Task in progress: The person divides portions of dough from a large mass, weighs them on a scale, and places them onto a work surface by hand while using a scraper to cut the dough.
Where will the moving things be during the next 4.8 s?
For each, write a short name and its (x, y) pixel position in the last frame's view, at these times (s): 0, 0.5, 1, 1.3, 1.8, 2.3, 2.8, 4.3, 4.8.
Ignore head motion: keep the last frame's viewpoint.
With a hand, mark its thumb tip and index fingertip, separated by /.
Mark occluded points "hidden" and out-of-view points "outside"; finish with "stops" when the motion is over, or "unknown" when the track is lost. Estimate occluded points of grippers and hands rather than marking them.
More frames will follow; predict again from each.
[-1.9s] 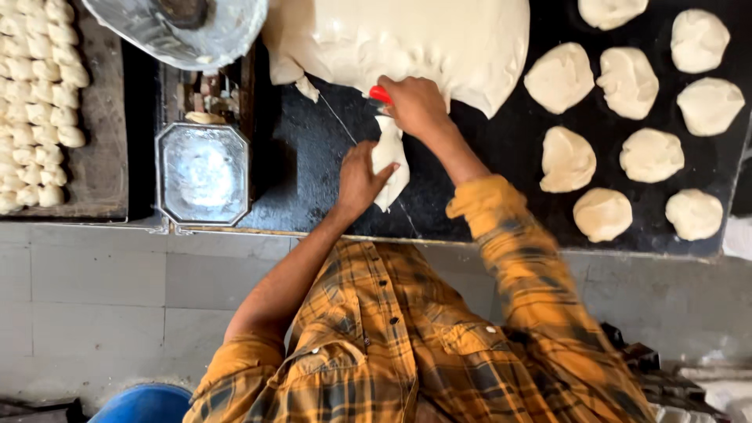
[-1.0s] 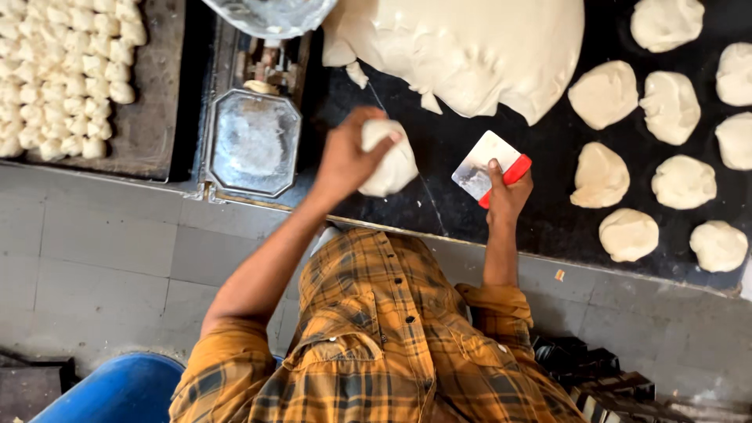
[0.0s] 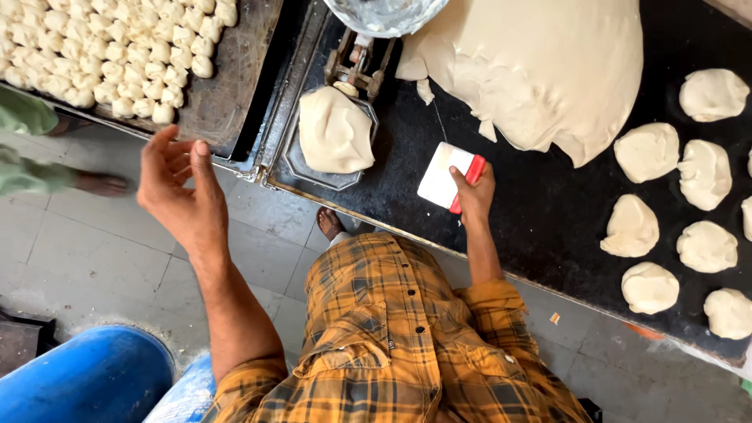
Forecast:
red-handled dough scraper: (450, 179) (437, 175) (435, 178) (517, 177) (517, 177) (474, 172) (442, 159) (519, 107) (525, 132)
dough portion: (336, 130) (336, 130) (342, 136) (475, 182) (591, 230) (592, 235) stops
dough portion: hidden hidden hidden hidden hidden hidden hidden (488, 161) (466, 165)
left hand: (202, 136)/(177, 126) (263, 138)/(242, 120) (336, 121)/(309, 99) (459, 196)/(453, 148) (481, 165)/(478, 131) (514, 172)/(557, 137) (516, 151)/(536, 147) (464, 161)/(464, 143) (470, 156)/(456, 129)
right hand: (452, 169)/(465, 164) (436, 171)/(463, 166) (425, 173)/(444, 158) (478, 231)/(506, 170) (577, 239)/(616, 247) (414, 190)/(436, 179) (398, 172)/(416, 163) (506, 118)/(511, 113) (510, 153)/(525, 134)

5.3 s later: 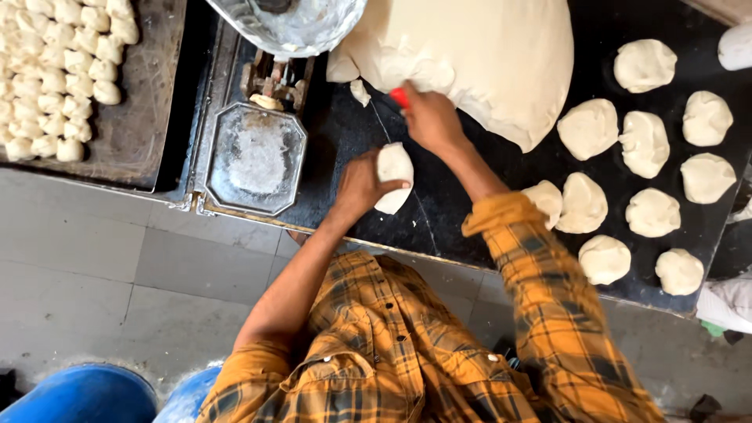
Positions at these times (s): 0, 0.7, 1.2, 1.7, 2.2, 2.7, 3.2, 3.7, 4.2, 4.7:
red-handled dough scraper: (397, 98) (462, 195) (459, 196) (441, 188) (439, 200) stops
dough portion: (392, 177) (311, 181) (237, 175) (237, 175) (236, 162) (236, 162) (215, 171) (215, 171) (214, 171) (229, 163)
small dough scrap: hidden hidden hidden hidden hidden (381, 387) (356, 126) stops
left hand: (408, 184)/(384, 151) (322, 181)/(292, 141) (179, 146)/(148, 126) (197, 189)/(159, 155) (278, 213)/(292, 165) (276, 186)/(283, 166) (324, 213)/(323, 187) (351, 259)/(355, 250) (261, 225)/(250, 181) (266, 185)/(270, 165)
right hand: (408, 112)/(407, 85) (465, 185)/(477, 178) (464, 185)/(477, 177) (440, 178)/(470, 172) (278, 206)/(277, 186) (391, 355)/(383, 347) (372, 190)/(379, 169) (388, 227)/(387, 217) (274, 208)/(273, 189) (350, 279)/(341, 276)

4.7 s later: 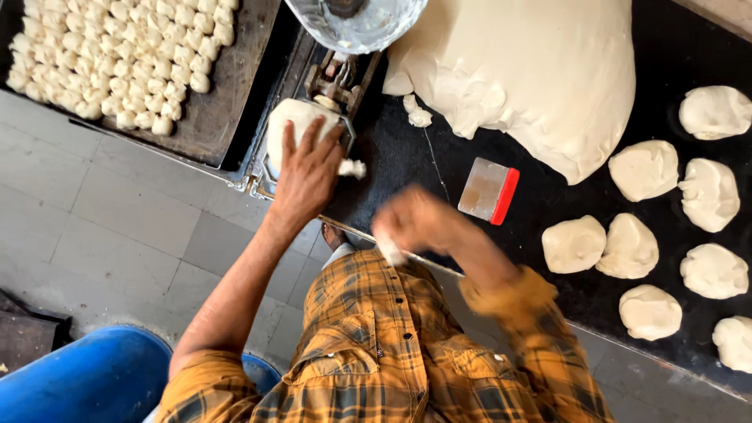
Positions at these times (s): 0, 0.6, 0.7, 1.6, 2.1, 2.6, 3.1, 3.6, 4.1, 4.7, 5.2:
dough portion: (303, 136) (302, 134) (303, 141) (303, 141) (302, 140) (298, 135) (310, 142) (301, 138) (301, 138) (304, 144) (421, 214)
small dough scrap: hidden hidden hidden hidden (338, 171) (406, 303) hidden hidden hidden hidden hidden
left hand: (330, 161)/(337, 144) (353, 191)/(347, 136) (351, 197)/(343, 149) (239, 149)/(225, 130) (327, 190)/(328, 144) (322, 170)/(335, 145) (351, 176)/(340, 141) (307, 169)/(302, 153) (246, 139)/(225, 118) (290, 138)/(259, 119) (395, 209)/(389, 178)
right hand: (400, 250)/(391, 247) (427, 182)/(430, 177) (408, 209)/(409, 200) (405, 221)/(405, 211) (340, 184)/(338, 160) (412, 294)/(419, 298) (422, 179)/(428, 171) (390, 225)/(390, 212) (392, 225)/(392, 212) (394, 225)/(394, 213) (436, 216)/(416, 174)

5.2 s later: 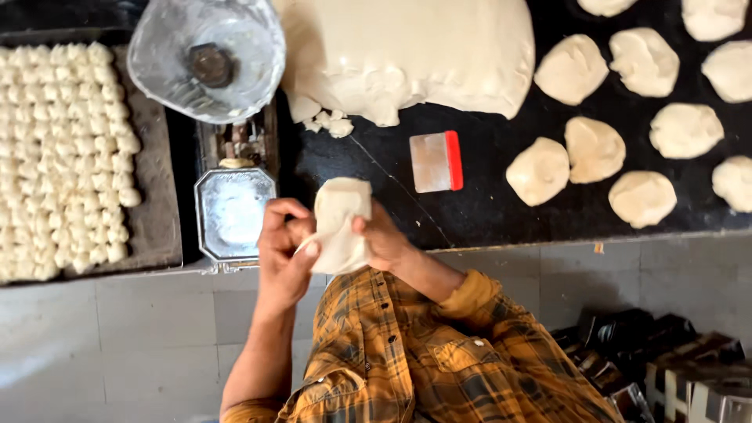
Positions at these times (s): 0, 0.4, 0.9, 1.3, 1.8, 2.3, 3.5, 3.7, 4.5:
red-handled dough scraper: (436, 162) (436, 162) (436, 162) (436, 162) (425, 168) (404, 87) (409, 155) (382, 112) (411, 143)
dough portion: (338, 224) (446, 204) (558, 105) outside stops
dough portion: hidden hidden hidden hidden hidden (385, 117) (358, 157) (360, 169) (354, 205)
left hand: (310, 232)/(294, 205) (428, 198)/(427, 181) (444, 163)/(429, 122) (387, 168)/(362, 134) (397, 93)/(409, 49) (393, 131)/(402, 112) (375, 142)/(337, 132) (373, 154)/(339, 143) (365, 183)/(350, 182)
right hand: (357, 219)/(333, 184) (449, 211)/(456, 183) (554, 122)/(601, 92) (525, 56)/(527, 53) (404, 175)/(445, 151) (408, 92)/(405, 69) (400, 152)/(399, 128) (389, 124)/(386, 108) (405, 136)/(407, 121)

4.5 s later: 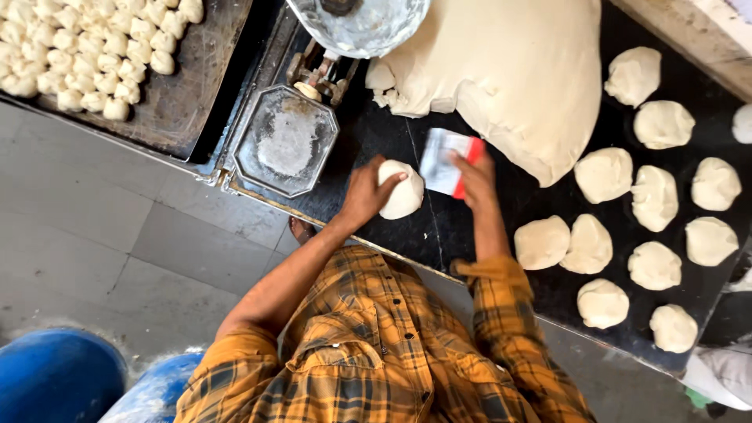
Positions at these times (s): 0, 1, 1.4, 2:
red-handled dough scraper: (451, 163) (470, 207) (458, 196) (450, 191)
dough portion: (399, 189) (289, 150) (289, 150) (273, 134)
left hand: (408, 176)/(391, 167) (193, 124)/(161, 99) (244, 154)/(204, 112) (320, 156)/(318, 105)
right hand: (448, 154)/(454, 143) (476, 197)/(484, 192) (458, 189)/(483, 187) (325, 151)/(313, 139)

